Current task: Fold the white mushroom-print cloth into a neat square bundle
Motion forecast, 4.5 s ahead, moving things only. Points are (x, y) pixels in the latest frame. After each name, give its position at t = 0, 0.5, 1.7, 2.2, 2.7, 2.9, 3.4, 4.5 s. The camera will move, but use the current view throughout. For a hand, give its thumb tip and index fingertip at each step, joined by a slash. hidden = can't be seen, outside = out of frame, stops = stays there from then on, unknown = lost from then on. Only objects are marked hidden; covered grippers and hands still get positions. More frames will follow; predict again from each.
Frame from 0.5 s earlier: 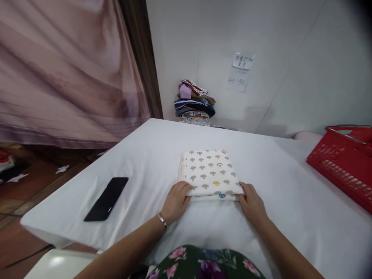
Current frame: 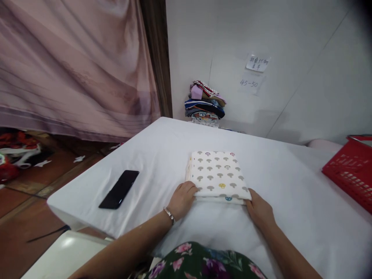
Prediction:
white mushroom-print cloth: (217, 176) (215, 177) (214, 177) (215, 178) (216, 178) (216, 176) (217, 175) (207, 167)
left hand: (192, 196)/(199, 192) (192, 196)/(199, 192) (207, 162)/(204, 154) (197, 155)/(192, 150) (200, 154)/(196, 157) (200, 153)/(197, 155) (202, 152)/(200, 148) (186, 188)/(193, 177)
right hand: (247, 197)/(244, 191) (247, 199)/(238, 182) (222, 159)/(227, 153) (231, 153)/(235, 152) (229, 151)/(227, 151) (228, 151)/(227, 147) (232, 150)/(231, 143) (233, 196)/(227, 181)

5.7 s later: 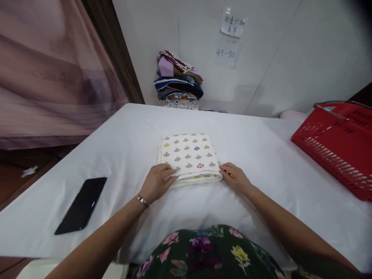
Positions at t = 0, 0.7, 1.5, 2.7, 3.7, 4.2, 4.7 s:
left hand: (176, 176)/(177, 171) (172, 177)/(174, 178) (177, 182)/(178, 174) (206, 183)/(212, 178) (217, 178)/(217, 177) (192, 178)/(192, 179) (187, 181)/(188, 181)
right hand: (222, 172)/(217, 169) (225, 177)/(221, 176) (218, 181)/(217, 173) (219, 174)/(216, 173) (219, 180)/(214, 170) (220, 181)/(215, 169) (217, 179)/(210, 172)

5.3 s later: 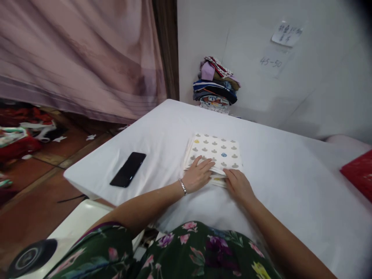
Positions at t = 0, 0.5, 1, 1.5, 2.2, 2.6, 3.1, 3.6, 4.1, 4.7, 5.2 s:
left hand: (211, 176)/(210, 175) (203, 178)/(204, 178) (195, 159)/(197, 154) (195, 150)/(190, 152) (190, 152)/(188, 155) (191, 151)/(187, 154) (193, 153)/(186, 154) (187, 162)/(186, 161) (185, 162)/(184, 161) (200, 161)/(197, 150) (232, 188)/(236, 171)
right hand: (228, 178)/(223, 170) (226, 181)/(219, 176) (226, 182)/(218, 176) (229, 166)/(228, 155) (205, 138)/(202, 135) (195, 135)/(195, 136) (194, 136)/(193, 136) (192, 137)/(192, 137) (184, 148)/(184, 140) (214, 152)/(217, 143) (228, 139)/(230, 140)

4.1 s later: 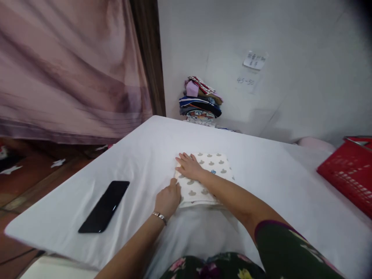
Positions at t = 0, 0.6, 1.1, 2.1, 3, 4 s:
white mushroom-print cloth: (203, 178) (204, 178) (204, 178) (208, 180) (211, 182) (215, 185)
left hand: (178, 186)/(176, 184) (195, 183)/(189, 170) (232, 210)/(233, 189) (241, 205)/(243, 196) (242, 210)/(249, 203) (242, 210)/(248, 204)
right hand: (175, 169)/(175, 160) (208, 170)/(209, 160) (219, 154)/(222, 154) (245, 205)/(240, 199) (249, 207)/(245, 208) (242, 216)/(244, 214)

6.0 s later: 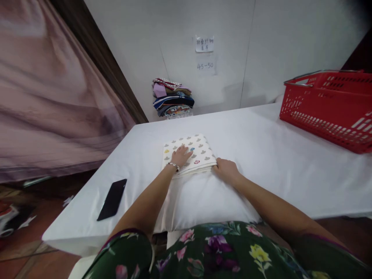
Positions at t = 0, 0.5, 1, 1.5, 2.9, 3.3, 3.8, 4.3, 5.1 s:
left hand: (191, 152)/(188, 147) (179, 159)/(177, 154) (182, 163)/(178, 154) (163, 150)/(163, 152) (160, 153)/(162, 158) (165, 164)/(163, 172) stops
right hand: (216, 165)/(217, 167) (216, 168)/(213, 163) (191, 153)/(195, 143) (188, 147)/(193, 139) (164, 144)/(166, 141) (163, 145)/(166, 144) (163, 145)/(164, 141) (160, 159)/(160, 150) (185, 157)/(187, 149)

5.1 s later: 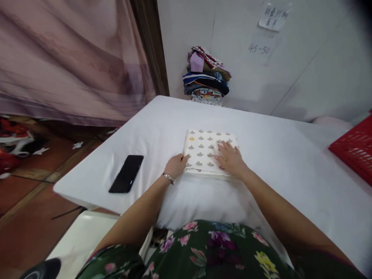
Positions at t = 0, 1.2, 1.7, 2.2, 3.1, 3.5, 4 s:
white mushroom-print cloth: (210, 153) (212, 153) (212, 153) (212, 154) (214, 154) (223, 113) (218, 155)
left hand: (188, 156)/(185, 164) (187, 171)/(190, 167) (187, 172)/(189, 170) (192, 140)/(185, 138) (196, 129)/(195, 133) (200, 99)/(198, 85) (190, 172)/(202, 165)
right hand: (215, 157)/(217, 147) (240, 178)/(235, 173) (240, 178)/(235, 177) (236, 143)/(239, 141) (235, 131)/(238, 121) (259, 107)/(269, 79) (244, 175)/(244, 162)

